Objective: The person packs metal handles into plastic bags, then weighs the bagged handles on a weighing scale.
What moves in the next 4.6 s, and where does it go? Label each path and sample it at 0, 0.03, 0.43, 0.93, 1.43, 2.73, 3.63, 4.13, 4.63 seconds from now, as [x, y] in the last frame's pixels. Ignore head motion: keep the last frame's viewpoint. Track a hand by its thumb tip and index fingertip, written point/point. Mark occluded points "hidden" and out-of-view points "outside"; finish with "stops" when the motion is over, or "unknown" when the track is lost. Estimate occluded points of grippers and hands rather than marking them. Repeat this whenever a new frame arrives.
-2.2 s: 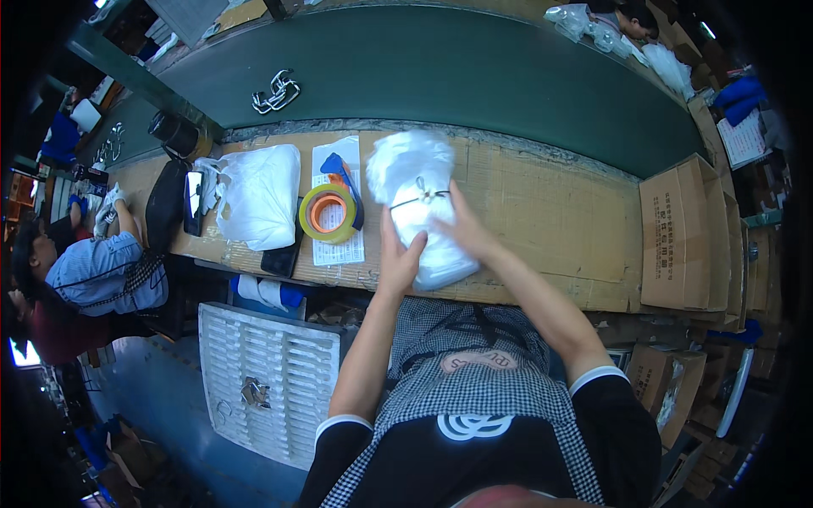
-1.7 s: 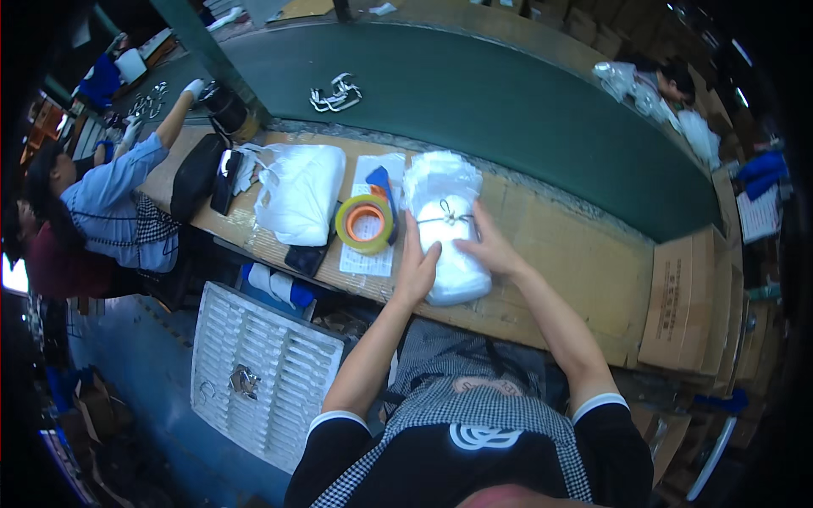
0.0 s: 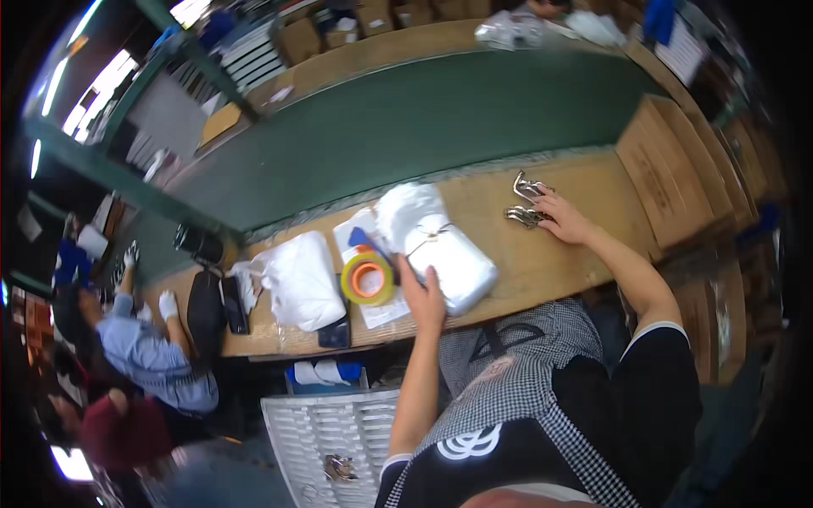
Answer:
tied bundle of plastic bags: [434, 248] [436, 247] [454, 231] stops
chrome U-shaped handle: hidden hidden [567, 231] [560, 214] [589, 213] [551, 271] hidden hidden hidden
chrome U-shaped handle: hidden hidden hidden hidden hidden hidden [567, 259] [554, 272] [538, 263]
chrome U-shaped handle: [526, 201] [537, 207] [563, 203] [593, 198] stops
small clear plastic bag: hidden hidden hidden hidden hidden hidden [539, 227] [556, 251] [541, 264]
left hand: [436, 266]/[405, 252] [435, 267]/[404, 252] [452, 252]/[418, 241] [473, 266]/[467, 264] [491, 256]/[484, 251] [476, 268]/[474, 255] [530, 256]/[533, 241] [554, 264]/[553, 259] [351, 310]/[328, 318]
right hand: [538, 221]/[534, 209] [549, 229]/[545, 217] [564, 226]/[569, 222] [562, 199]/[559, 192] [598, 201]/[594, 195] [571, 227]/[560, 218] [569, 205]/[570, 210] [563, 273]/[569, 265] [539, 287]/[537, 281]

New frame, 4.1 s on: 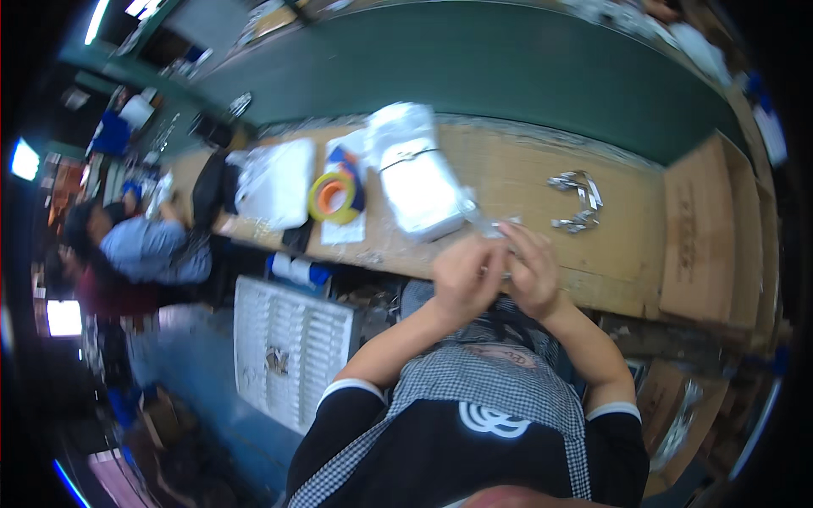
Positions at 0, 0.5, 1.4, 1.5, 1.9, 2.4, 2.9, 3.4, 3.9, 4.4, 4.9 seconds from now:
chrome U-shaped handle: [498, 254] [511, 239] [517, 236] [516, 237] [516, 239] [501, 240] [519, 241] hidden hidden hidden hidden
chrome U-shaped handle: hidden hidden hidden hidden hidden hidden [587, 199] [521, 249] [499, 248] [520, 237] [520, 237]
chrome U-shaped handle: hidden hidden hidden hidden hidden hidden hidden [586, 202] [586, 202] [586, 202] [557, 230]
small clear plastic bag: [485, 231] [502, 241] [501, 242] [500, 243] [502, 245] [494, 234] [500, 237] [500, 237] hidden hidden hidden
small clear plastic bag: hidden hidden hidden hidden hidden hidden hidden [450, 209] [492, 233] [500, 235] [500, 235]
left hand: [491, 245]/[490, 239] [318, 224]/[295, 226] [369, 204]/[351, 190] [364, 194]/[353, 181] [385, 193]/[379, 173] [434, 229]/[429, 196] [423, 207]/[416, 200] [452, 216]/[460, 207] [497, 261]/[498, 262] [426, 217]/[426, 212] [436, 203]/[438, 198]
right hand: [502, 260]/[508, 254] [498, 264]/[496, 257] [502, 261]/[501, 253] [502, 261]/[501, 253] [503, 269]/[500, 253] [500, 255]/[499, 236] [589, 204]/[580, 193] [526, 187]/[522, 192] [500, 271]/[506, 265] [567, 229]/[561, 210] [561, 195]/[559, 194]

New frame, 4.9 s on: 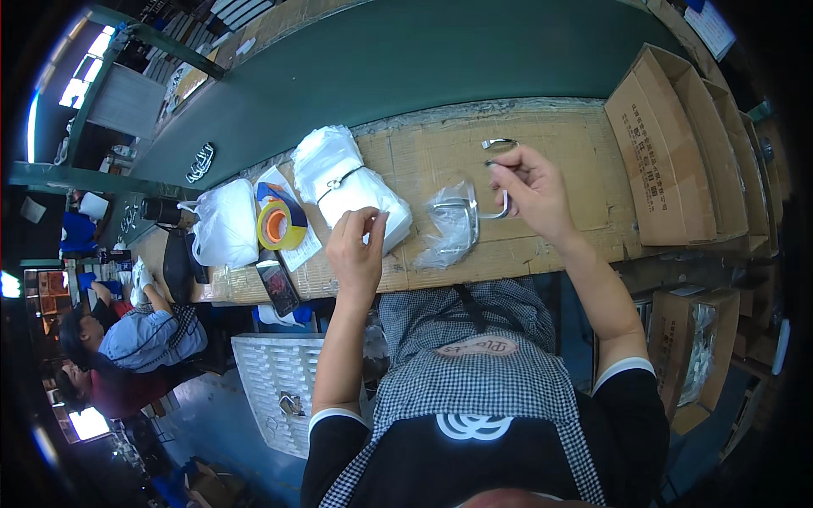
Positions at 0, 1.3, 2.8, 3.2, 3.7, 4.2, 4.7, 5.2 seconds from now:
empty cardboard box: [663, 149] [663, 149] [663, 149] [663, 149] [663, 149] [663, 149] [675, 155] [570, 151]
chrome U-shaped handle: [503, 206] [459, 225] hidden hidden hidden hidden hidden hidden
chrome U-shaped handle: [504, 144] [521, 159] [454, 226] [412, 231] [596, 274] [689, 317] hidden hidden
small clear plastic bag: [375, 213] [442, 230] hidden hidden hidden hidden hidden hidden
small clear plastic bag: hidden [372, 218] [443, 222] [405, 223] [592, 272] [688, 316] hidden hidden
left hand: [375, 217]/[375, 212] [374, 225]/[373, 220] [424, 243]/[418, 240] [430, 259]/[423, 236] [497, 277]/[514, 252] [467, 259]/[478, 237] [401, 238]/[386, 206] [441, 246]/[422, 199]
right hand: [495, 169]/[493, 168] [509, 184]/[497, 174] [443, 258]/[441, 249] [411, 223]/[413, 202] [623, 272]/[633, 248] [695, 322]/[701, 317] [712, 204]/[724, 189] [654, 200]/[648, 139]

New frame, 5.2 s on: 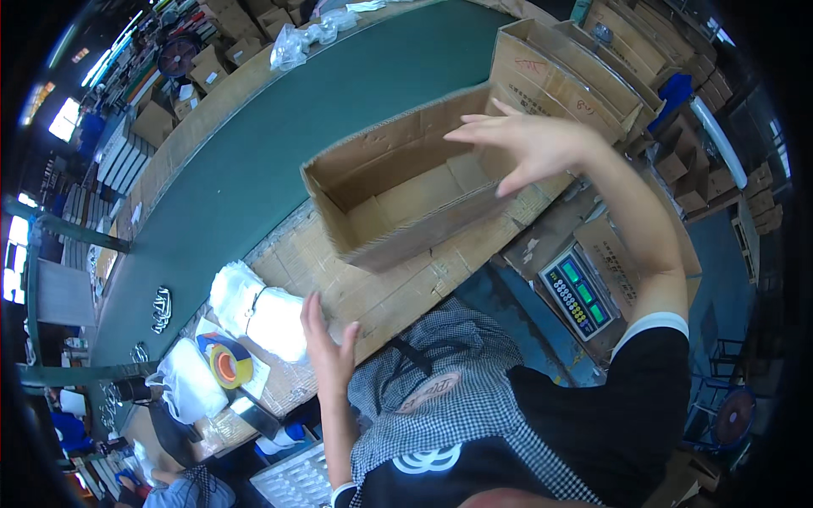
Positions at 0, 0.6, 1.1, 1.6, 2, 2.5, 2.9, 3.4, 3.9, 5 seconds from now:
empty cardboard box: [413, 178] [381, 201] [380, 198] [398, 200] [427, 188] [512, 134] [506, 138] stops
chrome U-shaped handle: hidden hidden hidden [168, 300] [168, 300] [168, 300] [168, 300] [168, 300] [176, 287] [351, 217]
left hand: [353, 322]/[315, 294] [300, 250]/[289, 247] [274, 226]/[266, 216] [366, 251]/[385, 248] [385, 244]/[383, 229] [388, 263]/[369, 250] [308, 338]/[300, 325] [315, 332]/[306, 329] [344, 343]/[335, 336] [287, 332]/[283, 333]
right hand: [494, 169]/[453, 125] [443, 255]/[420, 241] [456, 231]/[435, 209] [426, 290]/[420, 254] [466, 142]/[467, 124] [552, 101]/[547, 84] [324, 210]/[301, 194] [195, 300]/[183, 285] [184, 303]/[179, 297] [357, 227]/[348, 221]

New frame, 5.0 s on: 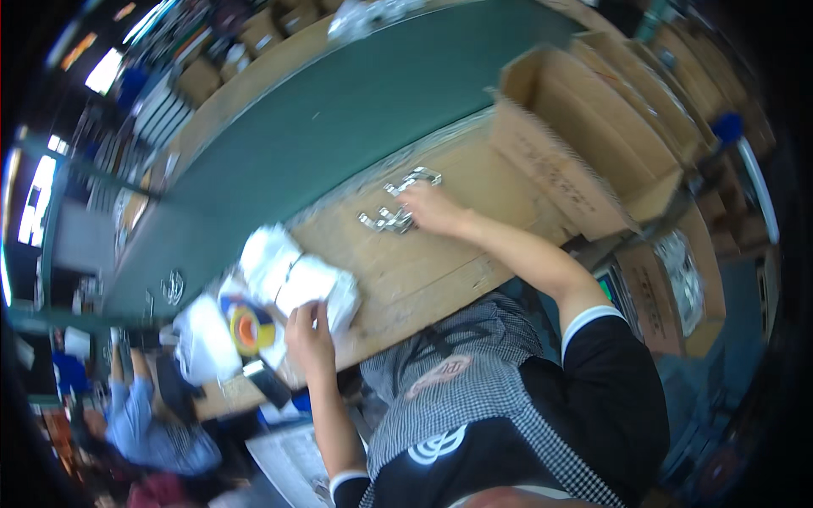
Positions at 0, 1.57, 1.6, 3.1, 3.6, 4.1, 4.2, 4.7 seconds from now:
chrome U-shaped handle: hidden hidden hidden [415, 252] [387, 295] [379, 310] [389, 305] [402, 282]
small clear plastic bag: hidden [339, 303] [344, 307] [376, 294] [376, 294] [376, 294] [376, 294] hidden
small clear plastic bag: hidden hidden hidden [316, 295] [327, 301] [358, 304] [367, 298] [387, 297]
left hand: [321, 307]/[316, 307] [335, 316]/[336, 307] [343, 317]/[343, 308] [326, 301]/[316, 297] [321, 308]/[322, 300] [382, 322]/[378, 322] [377, 317]/[374, 314] [328, 316]/[323, 308]
right hand: [406, 212]/[398, 204] [354, 256]/[355, 256] [355, 256]/[356, 257] [384, 211]/[385, 213] [348, 248]/[351, 253] [389, 324]/[388, 317] [401, 316]/[398, 311] [398, 238]/[399, 229]

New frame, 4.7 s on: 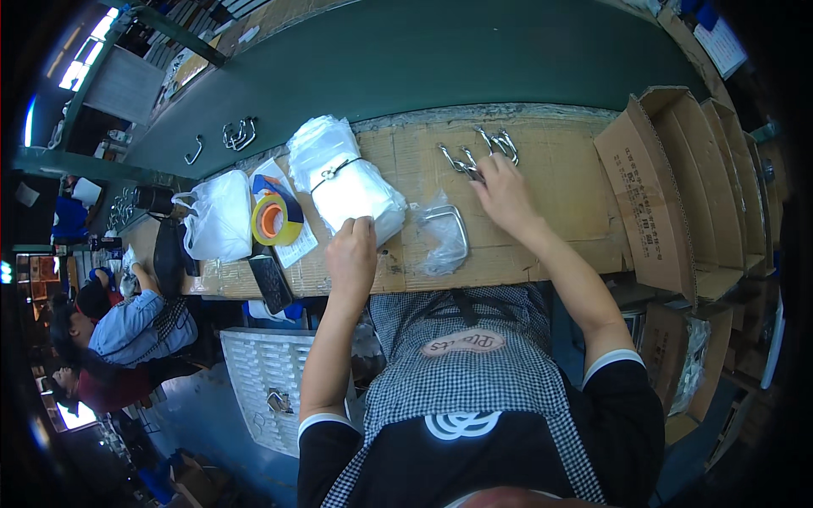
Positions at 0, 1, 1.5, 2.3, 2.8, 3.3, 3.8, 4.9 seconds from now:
chrome U-shaped handle: [476, 169] [428, 233] [446, 239] [459, 241] hidden hidden hidden hidden
chrome U-shaped handle: hidden hidden hidden [442, 207] [429, 229] [457, 234] [457, 234] hidden
chrome U-shaped handle: hidden hidden hidden hidden [475, 165] [469, 167] [439, 214] [454, 231]
chrome U-shaped handle: [500, 146] [500, 146] [500, 146] [500, 146] [500, 146] [500, 146] [500, 146] [458, 159]
small clear plastic bag: hidden [411, 212] [436, 242] [439, 252] hidden hidden hidden hidden
small clear plastic bag: hidden hidden hidden [393, 210] [419, 229] [438, 244] [438, 244] hidden
small clear plastic bag: hidden hidden hidden hidden hidden hidden [393, 219] [436, 237]
left hand: [369, 231]/[368, 221] [413, 230]/[413, 229] [371, 238]/[371, 223] [395, 225]/[401, 222] [410, 248]/[413, 235] [373, 232]/[365, 227] [394, 228]/[393, 229] [374, 223]/[369, 220]
right hand: [475, 184]/[480, 177] [431, 235]/[436, 228] [435, 214]/[437, 207] [436, 176]/[436, 182] [444, 265]/[442, 258] [473, 168]/[477, 152] [434, 173]/[436, 177] [454, 146]/[455, 134]

